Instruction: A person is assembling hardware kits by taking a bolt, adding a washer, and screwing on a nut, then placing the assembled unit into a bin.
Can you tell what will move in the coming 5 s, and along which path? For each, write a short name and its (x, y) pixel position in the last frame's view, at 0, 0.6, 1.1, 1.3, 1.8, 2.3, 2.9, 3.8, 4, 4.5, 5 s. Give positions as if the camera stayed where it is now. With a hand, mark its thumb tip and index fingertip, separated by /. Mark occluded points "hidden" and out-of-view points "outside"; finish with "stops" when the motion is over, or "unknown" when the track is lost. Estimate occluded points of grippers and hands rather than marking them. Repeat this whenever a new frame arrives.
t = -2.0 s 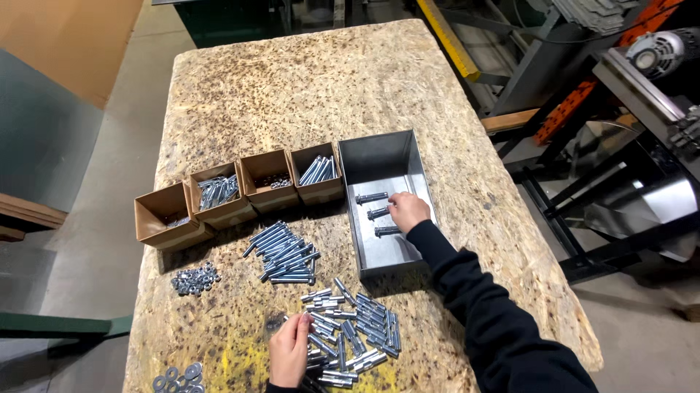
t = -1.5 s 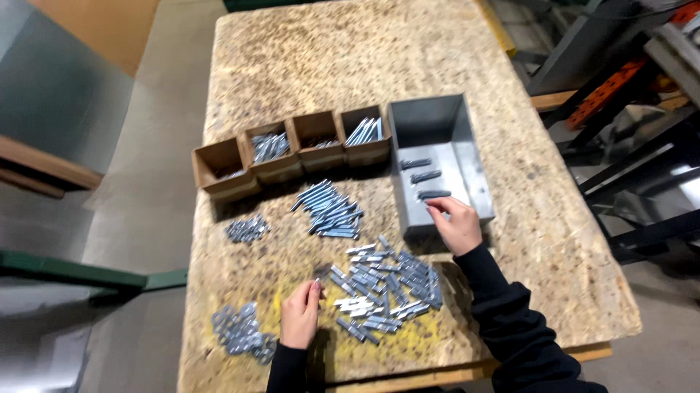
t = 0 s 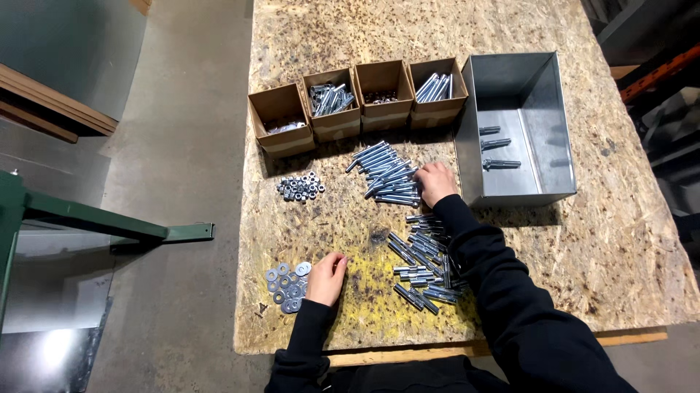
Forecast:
long steel bolt: (417, 176) (389, 250) (372, 267) (363, 272) (425, 240) (448, 247) (412, 257) (406, 256) (398, 259) (396, 270) (406, 261)
slotted metal sleeve: (408, 297) (408, 297) (408, 297) (408, 297) (408, 297) (407, 299) (367, 251) (368, 251) (393, 259) (399, 270) (410, 261)
left hand: (344, 260)/(345, 260) (381, 263)/(377, 238) (369, 273)/(366, 266) (362, 278)/(356, 265) (368, 262)/(369, 252) (398, 301)/(396, 291) (375, 257)/(366, 245) (372, 252)/(359, 241) (386, 262)/(382, 248) (400, 276)/(398, 259) (305, 228)/(304, 222)
right hand: (423, 182)/(417, 179) (387, 255)/(385, 244) (380, 268)/(373, 253) (379, 269)/(373, 263) (442, 243)/(437, 237) (469, 252)/(464, 247) (439, 259)/(433, 253) (436, 260)/(431, 253) (422, 265)/(418, 255) (411, 267)/(410, 253) (423, 261)/(421, 250)

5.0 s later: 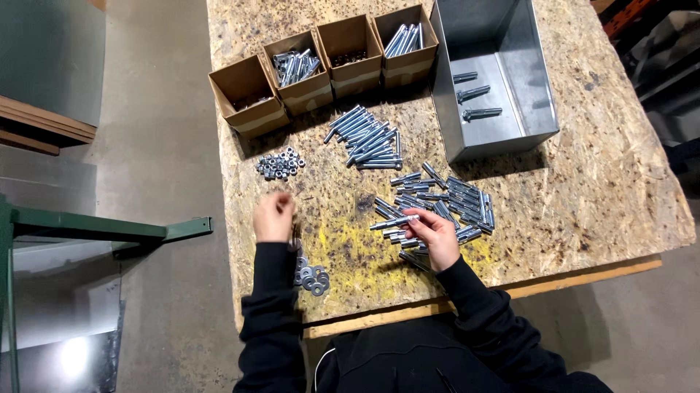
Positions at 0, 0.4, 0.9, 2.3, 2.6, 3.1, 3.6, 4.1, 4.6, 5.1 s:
flat steel washer: hidden hidden (295, 241) (375, 221) (378, 220) (382, 217) (375, 232) (379, 237) (382, 232) (376, 234)
steel hex nut: hidden hidden hidden hidden hidden (323, 173) (362, 235) stops
left hand: (292, 205)/(289, 198) (296, 249)/(285, 243) (305, 238)/(297, 237) (301, 182)/(296, 172) (301, 169)/(301, 159) (325, 177)/(323, 168) (367, 238)/(364, 226) (366, 242)/(364, 235) (367, 242)/(372, 237) (354, 232)/(364, 235)
right hand: (410, 220)/(407, 210) (405, 222)/(401, 213) (403, 226)/(398, 216) (403, 222)/(399, 213) (406, 220)/(401, 212) (412, 217)/(408, 208) (411, 230)/(408, 219) stops

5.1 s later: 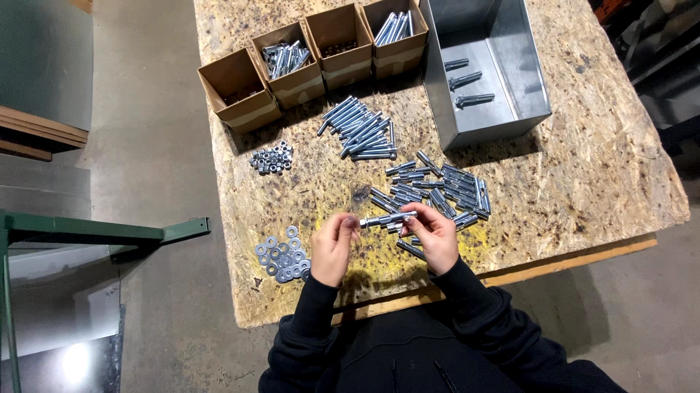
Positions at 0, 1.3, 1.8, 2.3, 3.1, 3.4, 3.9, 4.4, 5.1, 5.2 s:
long steel bolt: (388, 219) (384, 223) (421, 207) (486, 175) (473, 79) (443, 61) (445, 60) (454, 58) stops
slotted metal sleeve: (392, 219) (385, 223) (421, 207) (486, 175) (474, 79) (444, 61) (446, 60) (456, 58) stops
flat steel washer: (371, 222) (366, 224) hidden hidden hidden (435, 59) (437, 60) (455, 47) hidden hidden
steel hex nut: (362, 223) (361, 224) (400, 206) hidden hidden (432, 59) (434, 60) (453, 48) hidden hidden
left hand: (348, 219)/(358, 222) (358, 222)/(361, 237) (400, 206)/(397, 220) (472, 168)/(466, 183) (465, 111)/(468, 125) (441, 123)/(447, 137) (416, 148)/(427, 158) (375, 181)/(385, 188) (300, 224)/(303, 220) (292, 221)/(294, 217)
right hand: (406, 217)/(404, 208) (401, 220)/(396, 216) (440, 203)/(435, 199) (509, 174)/(502, 165) (490, 79)/(485, 82) (461, 61)/(457, 66) (462, 58)/(457, 55) (496, 73)/(493, 69) (387, 130)/(378, 114) (379, 125)/(372, 109)

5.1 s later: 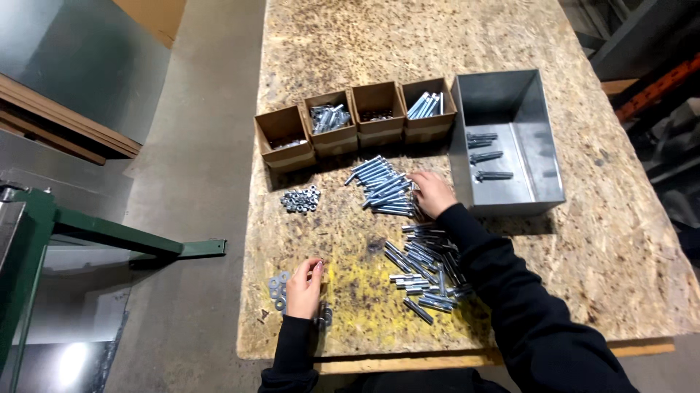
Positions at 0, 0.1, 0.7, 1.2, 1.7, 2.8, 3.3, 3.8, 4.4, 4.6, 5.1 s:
long steel bolt: hidden hidden (412, 185) (442, 231) (446, 259) (411, 254) (406, 258) (390, 266) (416, 254) (408, 252) (405, 253)
slotted metal sleeve: hidden hidden hidden hidden (392, 250) (359, 244) (363, 247) (390, 266) (418, 254) (411, 253) (408, 254)
left hand: (318, 266)/(320, 262) (311, 262)/(312, 257) (323, 243)/(326, 240) (390, 251)/(391, 244) (394, 250)/(390, 244) (343, 238)/(357, 235) (373, 249)/(370, 241) (411, 273)/(406, 261) (309, 219)/(308, 214) (300, 217)/(296, 208) (310, 216)/(303, 211)
right hand: (412, 191)/(406, 175) (405, 185)/(401, 170) (406, 181)/(407, 179) (453, 241)/(446, 237) (458, 271)/(452, 267) (431, 261)/(428, 254) (427, 265)/(424, 259) (413, 266)/(407, 256) (435, 252)/(424, 250) (429, 252)/(418, 248) (427, 252)/(417, 249)

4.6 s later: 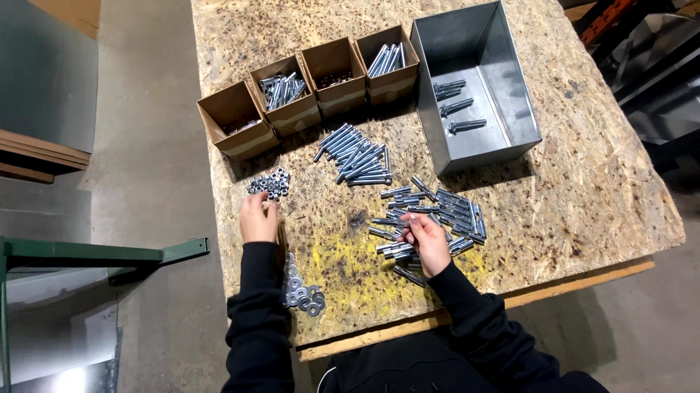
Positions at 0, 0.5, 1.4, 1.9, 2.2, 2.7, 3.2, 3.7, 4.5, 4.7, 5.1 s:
long steel bolt: (392, 222) (388, 224) (382, 234) (385, 236) (385, 238) (388, 234) (370, 249) (372, 255) (376, 250) stops
slotted metal sleeve: (395, 223) (391, 224) (386, 234) (389, 235) (388, 237) (391, 234) (373, 248) (376, 254) (379, 250) stops
steel hex nut: hidden (276, 195) (360, 237) (360, 243) (357, 242) (312, 236) stops
flat steel washer: hidden hidden hidden hidden hidden hidden hidden (289, 255) (355, 256) (363, 250) (363, 250)
left hand: (274, 205)/(267, 195) (285, 201)/(276, 197) (365, 242)/(357, 232) (366, 248)/(358, 235) (366, 247)/(359, 235) (318, 242)/(312, 235) (292, 264)/(279, 256) (294, 257)/(287, 254) (366, 264)/(353, 247) (354, 263)/(338, 235) (320, 240)/(312, 233)
right hand: (413, 218)/(401, 216) (411, 218)/(401, 217) (404, 226)/(394, 224) (398, 239)/(392, 226) (404, 236)/(395, 231) (404, 233)/(395, 229) (386, 245)/(376, 242) (387, 251)/(379, 248) (394, 247)/(385, 244) stops

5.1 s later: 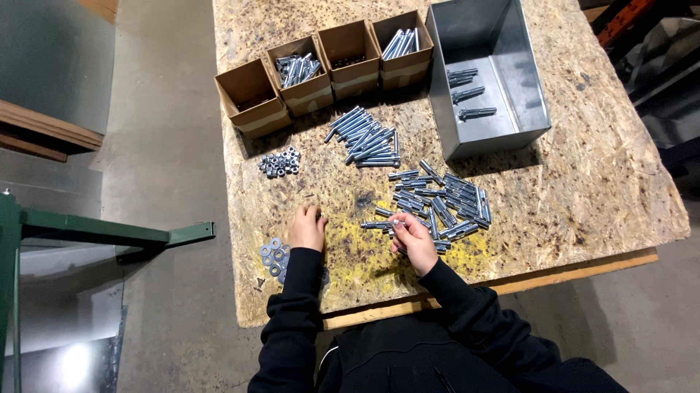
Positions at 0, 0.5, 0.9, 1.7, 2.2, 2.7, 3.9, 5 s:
long steel bolt: (383, 226) (385, 224) (390, 224) (391, 224) (390, 225) (397, 220) (393, 223) (486, 155)
slotted metal sleeve: (386, 226) (388, 224) (391, 224) (393, 224) (392, 225) (398, 220) (394, 223) (489, 155)
steel hex nut: (319, 215) (362, 226) (369, 226) (370, 225) (367, 227) (374, 221) (372, 223) (469, 153)
flat steel washer: (370, 226) (371, 224) (375, 226) (375, 225) (371, 227) (378, 221) (375, 224) (474, 154)
left hand: (327, 219)/(319, 212) (365, 229)/(360, 220) (372, 231)/(369, 226) (366, 229)/(364, 210) (362, 222)/(369, 231) (368, 228)/(372, 213) (367, 219)/(376, 237) (458, 165)/(452, 176)
right hand: (397, 223)/(389, 221) (402, 221)/(393, 217) (405, 223)/(396, 219) (407, 223)/(399, 219) (407, 224)/(400, 220) (414, 219)/(405, 216) (411, 223)/(402, 218) (502, 158)/(500, 152)

